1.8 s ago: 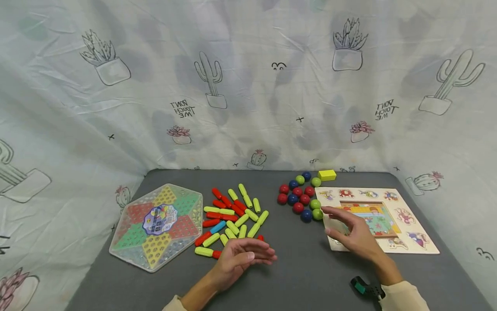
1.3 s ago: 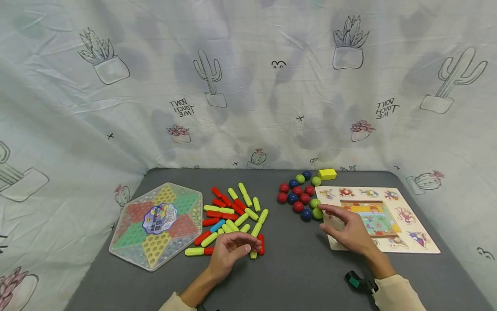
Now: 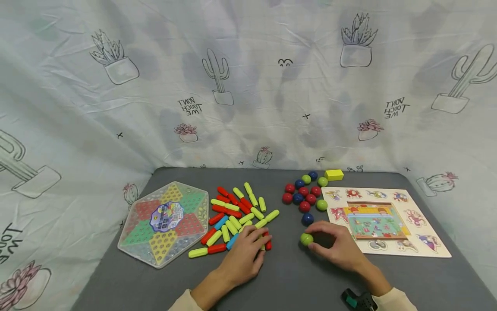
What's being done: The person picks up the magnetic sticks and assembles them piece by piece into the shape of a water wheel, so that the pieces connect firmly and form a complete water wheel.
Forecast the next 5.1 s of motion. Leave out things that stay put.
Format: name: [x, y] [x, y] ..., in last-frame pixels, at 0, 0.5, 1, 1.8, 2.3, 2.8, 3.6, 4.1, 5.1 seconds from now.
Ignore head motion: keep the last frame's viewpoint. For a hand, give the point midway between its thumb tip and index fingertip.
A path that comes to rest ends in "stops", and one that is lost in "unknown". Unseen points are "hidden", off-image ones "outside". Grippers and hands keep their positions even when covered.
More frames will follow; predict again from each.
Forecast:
green magnetic ball: [307, 239] [299, 249] [295, 247] [295, 246] [295, 247] [292, 250] [287, 246] stops
red magnetic stick: [268, 242] [283, 253] [283, 256] [290, 261] [293, 263] [291, 268] [296, 263] stops
yellow-green magnetic stick: [258, 244] [258, 244] [258, 244] [258, 244] [259, 238] [274, 253] [282, 257] [279, 258] [278, 260]
yellow-green magnetic stick: [247, 241] [247, 241] [247, 241] [247, 241] [247, 241] [247, 241] [247, 241] [247, 241] [269, 247]
left hand: [268, 247] [286, 256] [287, 260] [253, 236] [260, 245] [279, 263] [282, 261] [251, 246] [273, 250]
right hand: [306, 241] [298, 250] [294, 250] [295, 249] [295, 249] [292, 252] stops

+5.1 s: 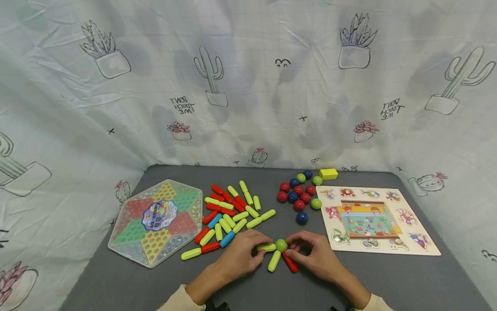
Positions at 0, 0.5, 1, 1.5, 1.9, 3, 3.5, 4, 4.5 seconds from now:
red magnetic stick: [290, 263] hidden hidden hidden hidden [300, 253] [299, 251] [293, 240] [292, 239]
yellow-green magnetic stick: [274, 261] [285, 264] [287, 265] [287, 266] [287, 266] [290, 267] [291, 265] [288, 253] [291, 255]
yellow-green magnetic stick: [266, 248] [273, 255] [274, 259] [274, 259] [274, 260] [276, 264] [278, 264] [276, 260] [280, 263]
red magnetic stick: [210, 247] [210, 247] [210, 247] [210, 247] [207, 250] [262, 249] [268, 253] [266, 250] [268, 257]
left hand: [267, 249] [274, 258] [259, 257] [206, 253] [209, 253] [267, 253] [276, 255] [272, 251] [254, 256]

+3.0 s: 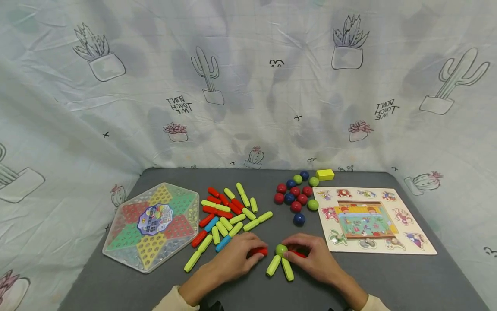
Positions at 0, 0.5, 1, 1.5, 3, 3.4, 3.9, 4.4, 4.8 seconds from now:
green magnetic ball: [281, 250] [281, 249] [276, 243] [276, 246] [273, 250] [274, 249] [275, 247] [273, 249] [269, 251]
red magnetic stick: [297, 254] [297, 252] [290, 241] [289, 240] [285, 242] [284, 239] [282, 236] [277, 235] [271, 236]
yellow-green magnetic stick: [287, 269] [289, 267] [286, 255] [289, 257] [287, 259] [289, 257] [285, 249] stops
yellow-green magnetic stick: [273, 265] [275, 266] [274, 260] [278, 264] [277, 269] [281, 267] [282, 259] stops
red magnetic stick: [259, 251] [266, 255] [263, 252] [266, 259] [265, 266] [267, 266] [272, 265] [273, 268] [273, 270]
light blue magnetic stick: [223, 244] [223, 244] [223, 244] hidden [255, 250] [260, 254] [262, 255] [262, 261] [260, 266]
left hand: [264, 255] [273, 257] [269, 253] [252, 258] [256, 254] [263, 258] [264, 260] [253, 262] [197, 256]
right hand: [280, 252] [282, 249] [284, 260] [284, 260] [283, 262] [284, 259] [282, 265] stops

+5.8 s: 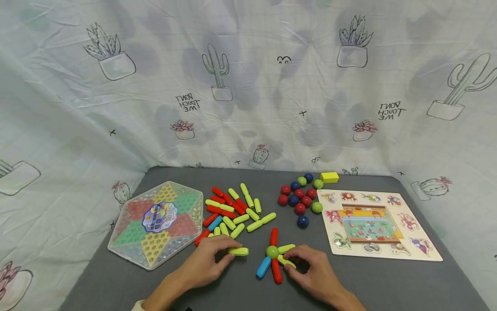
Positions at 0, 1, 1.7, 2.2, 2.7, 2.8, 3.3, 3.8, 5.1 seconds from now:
red magnetic stick: [274, 237] [282, 242] [287, 265] [283, 277] [278, 277] [276, 278] [276, 280] [267, 283] [257, 278]
yellow-green magnetic stick: [287, 249] [285, 259] [274, 277] [263, 284] [256, 284] hidden hidden hidden hidden
yellow-green magnetic stick: [287, 263] [278, 271] [262, 264] hidden hidden hidden hidden hidden hidden
red magnetic stick: [276, 271] [266, 270] [262, 256] hidden hidden hidden hidden hidden hidden
light blue magnetic stick: [263, 267] [258, 258] hidden hidden hidden hidden [269, 239] [280, 245] [282, 247]
yellow-green magnetic stick: [238, 251] [263, 240] [278, 243] [282, 251] [280, 252] [280, 252] [284, 257] [286, 266] [283, 269]
dark blue magnetic ball: [303, 221] [303, 221] [303, 221] [301, 227] [293, 244] [293, 246] [298, 254] [301, 274] [295, 282]
green magnetic ball: [317, 207] [317, 207] [317, 207] [317, 207] [317, 207] [317, 207] [317, 207] [315, 209] [295, 241]
left hand: [236, 255] [259, 239] [272, 260] [280, 256] [275, 255] [274, 256] [273, 263] [276, 263] [276, 255]
right hand: [281, 265] [286, 259] [303, 233] [300, 228] [290, 246] [290, 247] [311, 220] [315, 209] [292, 242]

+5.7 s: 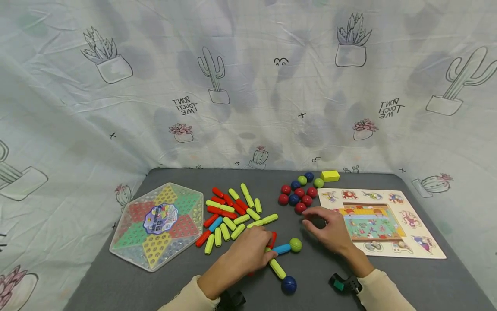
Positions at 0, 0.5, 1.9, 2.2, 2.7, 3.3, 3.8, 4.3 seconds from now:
yellow-green magnetic stick: hidden hidden [272, 237] [274, 240] [280, 242] [285, 244] [286, 243] [283, 246]
red magnetic stick: [272, 239] [280, 246] [282, 249] [283, 251] [287, 253] [289, 258] [289, 258] [285, 260]
light blue magnetic stick: [281, 250] [285, 259] [282, 262] [283, 264] [284, 266] [282, 270] [282, 270] [277, 270]
yellow-green magnetic stick: [277, 269] [273, 274] [268, 275] [269, 275] [266, 272] hidden hidden hidden
dark blue magnetic ball: [289, 285] [277, 295] [267, 296] [268, 296] [260, 291] hidden hidden [246, 279]
green magnetic ball: [295, 245] [302, 261] [299, 270] [300, 272] [298, 280] [290, 285] [289, 286] [284, 289]
red magnetic ball: [301, 208] [299, 213] [294, 242] [297, 246] [302, 252] [303, 263] [303, 263] [301, 268]
red magnetic ball: [307, 200] [307, 200] [307, 200] [307, 200] [306, 201] [300, 220] [297, 233] [297, 239]
left hand: [269, 257] [276, 256] [267, 256] [270, 257] [274, 256] [279, 249] [279, 248] [271, 254]
right hand: [301, 220] [298, 214] [292, 242] [302, 221] [305, 201] [298, 220] [296, 234] [298, 233]

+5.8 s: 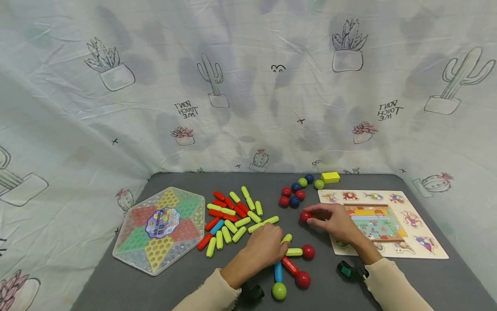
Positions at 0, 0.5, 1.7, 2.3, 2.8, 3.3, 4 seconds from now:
green magnetic ball: hidden hidden [279, 256] [281, 256] hidden hidden [290, 259]
yellow-green magnetic stick: [286, 240] [287, 243] [294, 254] [296, 257] [296, 257] [294, 259] [304, 257]
yellow-green magnetic stick: [294, 252] [293, 256] [293, 268] [293, 270] [292, 270] [291, 273] [304, 271]
red magnetic stick: [290, 266] [289, 268] [283, 276] [281, 277] [281, 276] [279, 280] [295, 280]
light blue magnetic stick: [278, 272] [278, 275] hidden hidden [267, 273] [267, 275] [281, 276]
green magnetic ball: [279, 291] [278, 294] [260, 289] [257, 286] [257, 282] [255, 287] [272, 292]
red magnetic ball: [303, 280] [303, 283] [287, 297] [281, 297] [281, 297] [280, 301] [300, 300]
red magnetic ball: [308, 252] [309, 258] [308, 280] [305, 285] [305, 285] [304, 288] [320, 283]
red magnetic ball: [306, 216] [296, 232] [308, 252] [311, 258] [312, 257] [310, 260] [319, 256]
red magnetic ball: [301, 195] [301, 195] [301, 195] [300, 195] [300, 215] [288, 231] [287, 230]
left hand: [280, 247] [281, 251] [281, 260] [283, 259] [280, 248] [278, 252] [285, 253]
right hand: [305, 217] [295, 234] [306, 198] [299, 195] [299, 215] [287, 230] [293, 231]

